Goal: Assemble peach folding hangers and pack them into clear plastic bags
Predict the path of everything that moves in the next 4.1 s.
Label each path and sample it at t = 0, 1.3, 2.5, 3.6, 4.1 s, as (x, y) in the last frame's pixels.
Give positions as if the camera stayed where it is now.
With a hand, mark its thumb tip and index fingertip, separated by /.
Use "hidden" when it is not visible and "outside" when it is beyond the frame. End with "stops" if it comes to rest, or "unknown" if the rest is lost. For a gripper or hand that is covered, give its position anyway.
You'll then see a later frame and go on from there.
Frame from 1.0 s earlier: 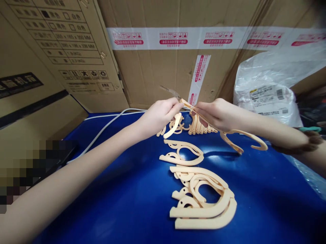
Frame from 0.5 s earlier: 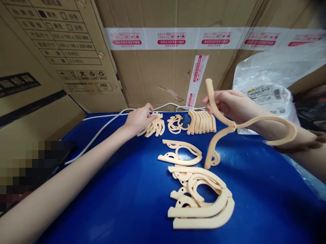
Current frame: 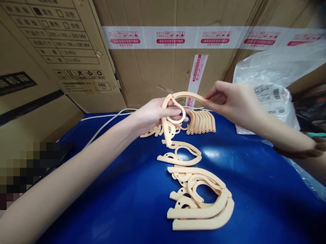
peach folding hanger: (176, 107) (165, 127) (207, 112) (237, 137) (237, 139)
left hand: (185, 113)/(187, 110) (184, 104)/(178, 121) (181, 104)/(168, 115) (151, 135)/(146, 133) (155, 123)/(150, 126)
right hand: (200, 103)/(205, 102) (199, 115)/(199, 109) (201, 109)/(199, 110) (210, 111)/(203, 119) (208, 113)/(201, 123)

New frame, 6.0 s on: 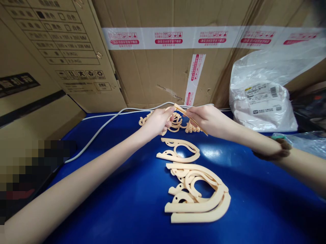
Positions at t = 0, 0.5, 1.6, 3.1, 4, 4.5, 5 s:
peach folding hanger: (183, 113) (201, 103) (209, 120) hidden hidden hidden hidden
peach folding hanger: (181, 151) (181, 151) (181, 151) (226, 122) (234, 131) (233, 133) (201, 113)
peach hanger end piece: hidden hidden hidden (153, 107) (141, 129) (142, 123) hidden
left hand: (175, 106)/(172, 118) (148, 104)/(149, 115) (166, 142)/(167, 135) (155, 101)/(155, 109) (142, 134)/(139, 134) (144, 129)/(141, 128) (184, 116)/(187, 130)
right hand: (187, 114)/(189, 122) (201, 108)/(202, 109) (205, 120)/(200, 120) (191, 110)/(194, 117) (201, 111)/(195, 118) (201, 111)/(194, 118) (213, 89)/(213, 88)

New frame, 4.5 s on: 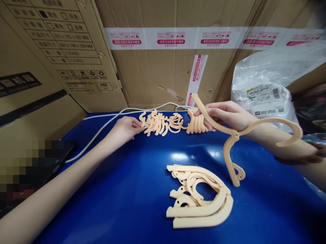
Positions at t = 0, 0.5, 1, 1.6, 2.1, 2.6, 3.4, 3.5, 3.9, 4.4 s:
peach folding hanger: (236, 134) (203, 114) (175, 123) (171, 124) (168, 126) (166, 131) (177, 125) (181, 122) (185, 115) (184, 115)
curved peach hanger arm: hidden hidden hidden hidden (216, 111) (211, 119) hidden hidden hidden hidden
left hand: (145, 129)/(142, 129) (186, 117)/(189, 131) (182, 126)/(184, 121) (174, 134)/(184, 126) (180, 129)/(177, 130) (180, 115)/(178, 129) (177, 109)/(171, 120) (174, 105)/(170, 117) (174, 106)/(167, 118) (180, 112)/(175, 124)
right hand: (203, 112)/(196, 119) (216, 90)/(216, 88) (199, 112)/(201, 114) (194, 115)/(192, 113) (211, 107)/(208, 112) (204, 113)/(205, 113) (183, 115)/(185, 128) (184, 119)/(188, 125) (190, 115)/(191, 119) (202, 116)/(196, 118)

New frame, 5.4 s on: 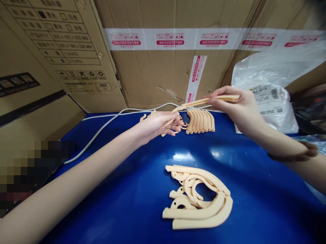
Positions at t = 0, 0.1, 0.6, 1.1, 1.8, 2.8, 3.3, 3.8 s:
peach folding hanger: (191, 106) (180, 110) (183, 131) (186, 136) (188, 127) (211, 122) hidden hidden
peach folding hanger: (198, 192) (198, 192) (198, 192) (198, 192) (198, 192) (198, 192) (198, 192) (202, 163)
left hand: (180, 114)/(182, 122) (178, 117)/(182, 119) (180, 116)/(184, 122) (176, 127)/(181, 134) (178, 122)/(183, 133) (147, 118)/(148, 108) (147, 117)/(146, 107) unknown
right hand: (210, 101)/(211, 100) (202, 109)/(200, 108) (190, 123)/(190, 125) (189, 133)/(188, 130) (195, 132)/(195, 138) (213, 121)/(208, 119) (202, 144)/(200, 143) (189, 140)/(196, 145)

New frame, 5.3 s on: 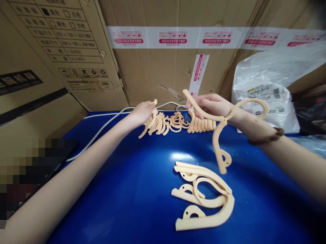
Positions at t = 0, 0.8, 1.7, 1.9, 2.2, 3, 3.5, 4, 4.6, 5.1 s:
peach folding hanger: (225, 121) (173, 106) (174, 124) (175, 123) (174, 122) (182, 121) (181, 112) (219, 120) (182, 110) (208, 97)
curved peach hanger arm: hidden hidden (203, 107) (220, 110) (215, 116) hidden hidden hidden hidden hidden
left hand: (156, 104)/(153, 112) (180, 113)/(180, 111) (177, 135)/(183, 128) (180, 135)/(184, 127) (180, 131)/(181, 124) (174, 105)/(177, 112) (175, 106)/(170, 120) (179, 110)/(174, 115) (182, 106)/(183, 115) (160, 106)/(161, 113)
right hand: (192, 103)/(188, 110) (197, 99)/(201, 96) (202, 106)/(204, 113) (213, 104)/(215, 112) (211, 112)/(213, 119) (178, 115)/(179, 123) (191, 109)/(191, 114) (214, 85)/(211, 85) (190, 108)/(191, 111) (204, 90)/(202, 101)

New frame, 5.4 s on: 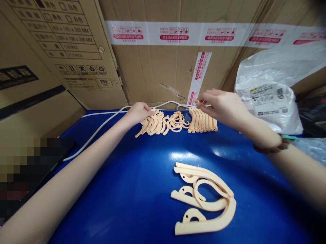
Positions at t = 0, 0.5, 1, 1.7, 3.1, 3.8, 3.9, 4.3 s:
peach folding hanger: (204, 106) (195, 117) hidden hidden hidden hidden hidden hidden
peach folding hanger: (210, 201) (210, 201) (211, 199) (203, 167) hidden (176, 101) (176, 103) (176, 111)
left hand: (155, 113)/(151, 113) (183, 170)/(183, 157) (185, 179)/(183, 168) (184, 133)/(187, 133) (168, 95)/(168, 109) (181, 106)/(187, 102) (182, 106)/(189, 107) (180, 123)/(188, 117)
right hand: (199, 104)/(200, 107) (200, 120)/(195, 123) (202, 120)/(194, 124) (187, 124)/(180, 123) unknown

